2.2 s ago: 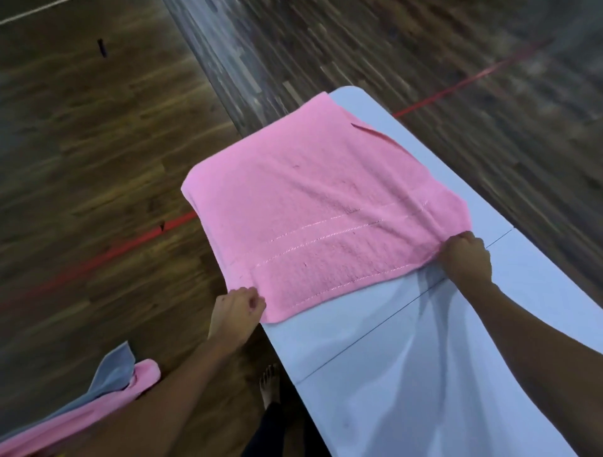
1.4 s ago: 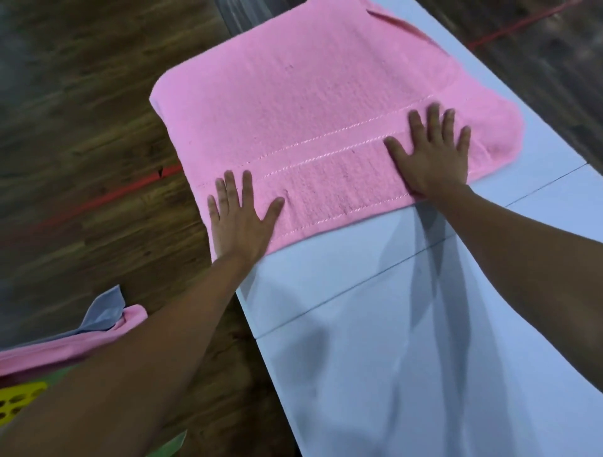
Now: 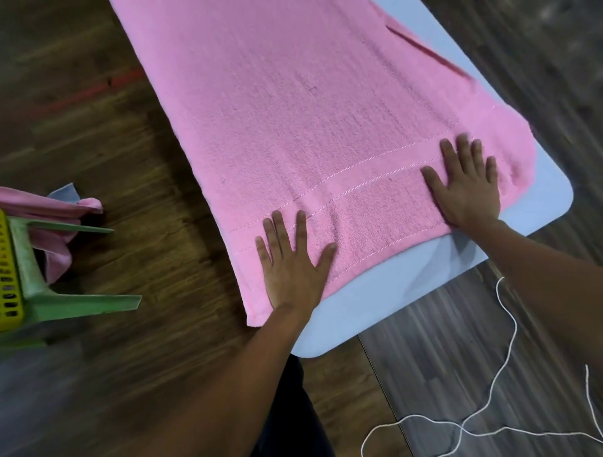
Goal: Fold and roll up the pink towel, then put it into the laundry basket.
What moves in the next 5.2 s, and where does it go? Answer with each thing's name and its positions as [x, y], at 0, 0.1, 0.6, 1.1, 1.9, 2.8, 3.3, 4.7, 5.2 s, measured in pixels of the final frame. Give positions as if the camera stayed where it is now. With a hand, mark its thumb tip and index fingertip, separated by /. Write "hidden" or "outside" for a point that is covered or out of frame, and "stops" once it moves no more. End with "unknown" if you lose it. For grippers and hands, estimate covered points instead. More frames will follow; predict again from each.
pink towel: [306, 108] [308, 111] [296, 91] [280, 92] [280, 92] [282, 74] [282, 79] [277, 59] [267, 64]
left hand: [330, 244]/[296, 214] [334, 251]/[298, 221] [329, 241]/[302, 214] outside [590, 82]/[586, 81] [544, 126]/[521, 147] [535, 140]/[520, 145] [523, 84]/[512, 80] [521, 82]/[514, 81]
right hand: [428, 170]/[447, 142] [432, 176]/[451, 148] [433, 175]/[450, 150] outside outside [500, 89]/[485, 114] [494, 103]/[485, 117] [476, 49]/[466, 63] outside

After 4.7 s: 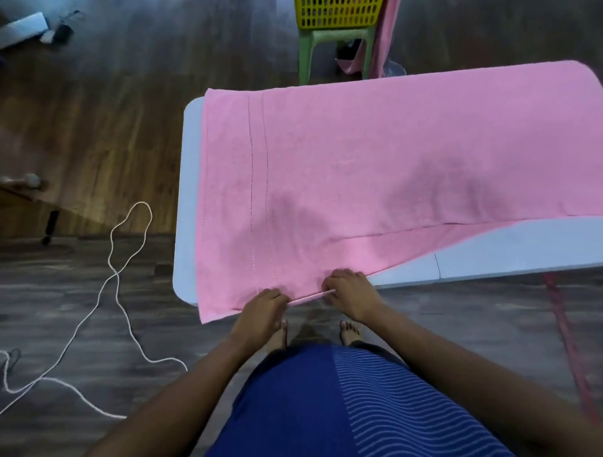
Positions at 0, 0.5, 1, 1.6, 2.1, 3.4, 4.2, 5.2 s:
pink towel: [400, 170] [398, 165] [392, 164] [386, 183] [384, 178] [363, 187] [359, 188] [367, 180]
left hand: [280, 315]/[287, 308] [282, 314]/[286, 311] [291, 314]/[292, 300] [384, 303]/[390, 298] [384, 305]/[380, 295] [493, 293]/[492, 287] outside [522, 254]/[517, 254]
right hand: [329, 294]/[323, 287] [410, 278]/[407, 276] [410, 263]/[403, 261] [419, 298]/[413, 293] [500, 278]/[494, 275] [597, 264]/[586, 259] outside [578, 235]/[568, 238]

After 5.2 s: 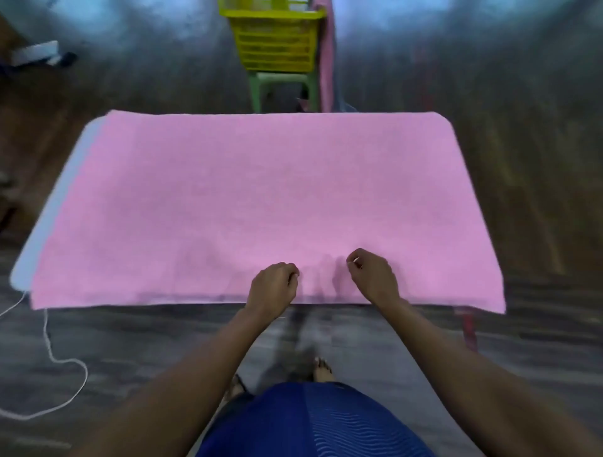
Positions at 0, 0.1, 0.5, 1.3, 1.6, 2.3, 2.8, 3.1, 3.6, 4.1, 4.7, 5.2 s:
pink towel: [278, 203] [278, 203] [278, 203] [278, 203] [278, 203] [278, 203] [127, 153] [142, 156] [150, 158] [150, 158] [146, 155] [152, 156]
left hand: [291, 273]/[296, 274] [252, 273]/[258, 273] [21, 329]/[27, 329] outside outside [8, 134]/[12, 141] [67, 141]/[80, 146] [81, 138]/[94, 142] [86, 134]/[91, 138] [92, 126]/[94, 130] [91, 124]/[94, 125] [92, 130]/[99, 131]
right hand: [352, 261]/[348, 264] [309, 255]/[306, 260] [87, 290]/[79, 296] outside outside [9, 205]/[9, 201] [30, 244]/[48, 238] [28, 261]/[47, 257] [31, 259]/[44, 256] [14, 276]/[34, 268] [18, 270]/[30, 266] [27, 259]/[32, 255]

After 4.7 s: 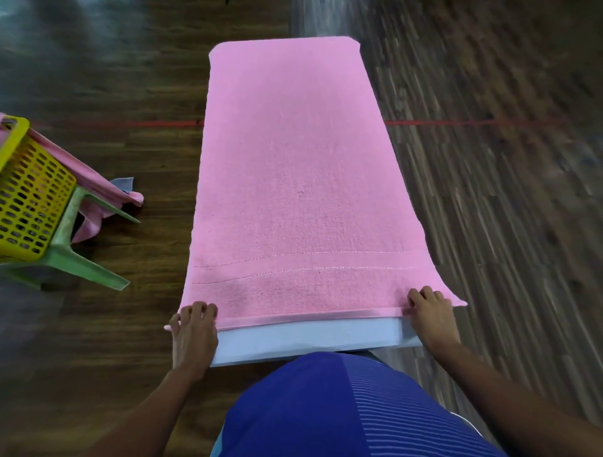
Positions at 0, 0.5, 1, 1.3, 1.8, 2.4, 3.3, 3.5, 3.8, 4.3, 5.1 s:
left hand: [205, 336]/[211, 326] [209, 342]/[214, 327] [211, 332]/[208, 346] [206, 332]/[210, 323] [210, 352]/[215, 331] [209, 338]/[209, 326] [219, 329]/[220, 332] [212, 323]/[216, 310] [214, 338]/[220, 319] [221, 321]/[221, 323] [226, 324]/[225, 327]
right hand: [424, 324]/[417, 311] [409, 326]/[405, 316] [405, 309]/[405, 318] [404, 311]/[407, 308] [408, 322]/[405, 314] [407, 316]/[406, 311] [398, 314]/[397, 314] [403, 305]/[404, 297] [403, 321]/[398, 307] [400, 304]/[400, 305] [394, 312]/[395, 311]

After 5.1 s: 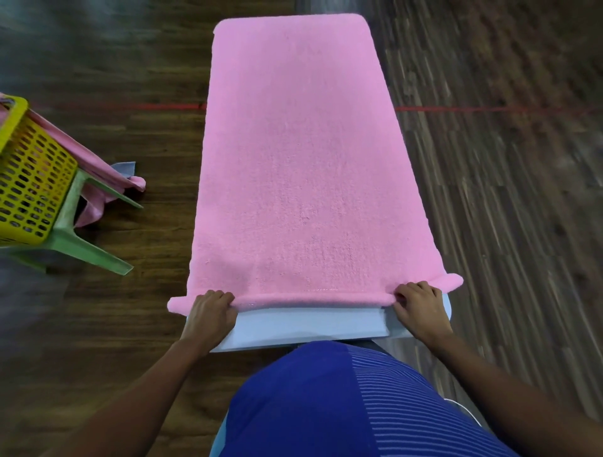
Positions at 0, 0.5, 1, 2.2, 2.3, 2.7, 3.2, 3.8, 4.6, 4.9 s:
pink towel: [305, 162] [306, 163] [306, 166] [304, 159] [303, 160] [305, 159] [303, 161] [304, 168] stops
left hand: [229, 311]/[228, 313] [223, 313]/[230, 300] [226, 300]/[224, 309] [223, 293]/[227, 291] [225, 300]/[230, 293] [228, 302]/[231, 296] [225, 299]/[228, 288] [229, 292]/[224, 299] [233, 295]/[230, 300] [226, 297]/[230, 288]
right hand: [399, 301]/[399, 301] [404, 306]/[398, 290] [400, 286]/[397, 287] [403, 282]/[404, 279] [403, 288]/[401, 285] [397, 286]/[397, 282] [397, 288]/[395, 280] [394, 282]/[392, 280] [389, 291]/[386, 286] [395, 282]/[393, 279]

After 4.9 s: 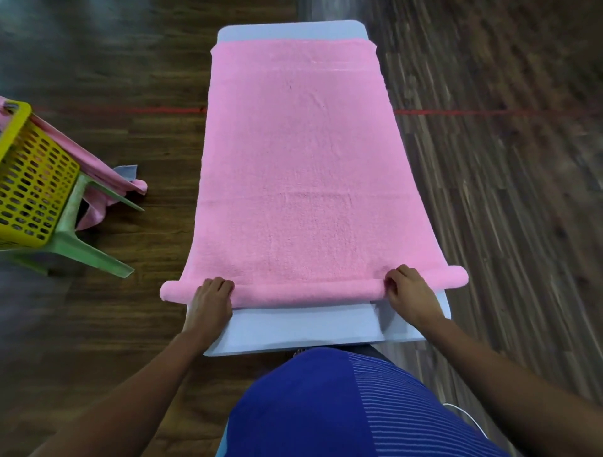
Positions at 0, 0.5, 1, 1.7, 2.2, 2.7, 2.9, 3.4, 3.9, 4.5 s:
pink towel: [303, 175] [305, 179] [305, 176] [305, 176] [305, 184] [305, 181] [306, 182] [306, 186] [304, 189] [306, 194]
left hand: [224, 300]/[229, 292] [232, 298]/[230, 298] [223, 320]/[228, 293] [225, 290]/[228, 280] [232, 288]/[229, 290] [222, 301]/[226, 278] [228, 290]/[227, 281] [223, 283]/[227, 275] [233, 284]/[230, 287] [229, 306]/[232, 283]
right hand: [394, 286]/[392, 283] [386, 288]/[386, 284] [389, 302]/[384, 281] [398, 287]/[391, 276] [386, 275]/[388, 275] [387, 291]/[383, 272] [381, 279]/[383, 270] [391, 281]/[387, 273] [382, 273]/[384, 271] [386, 296]/[381, 272]

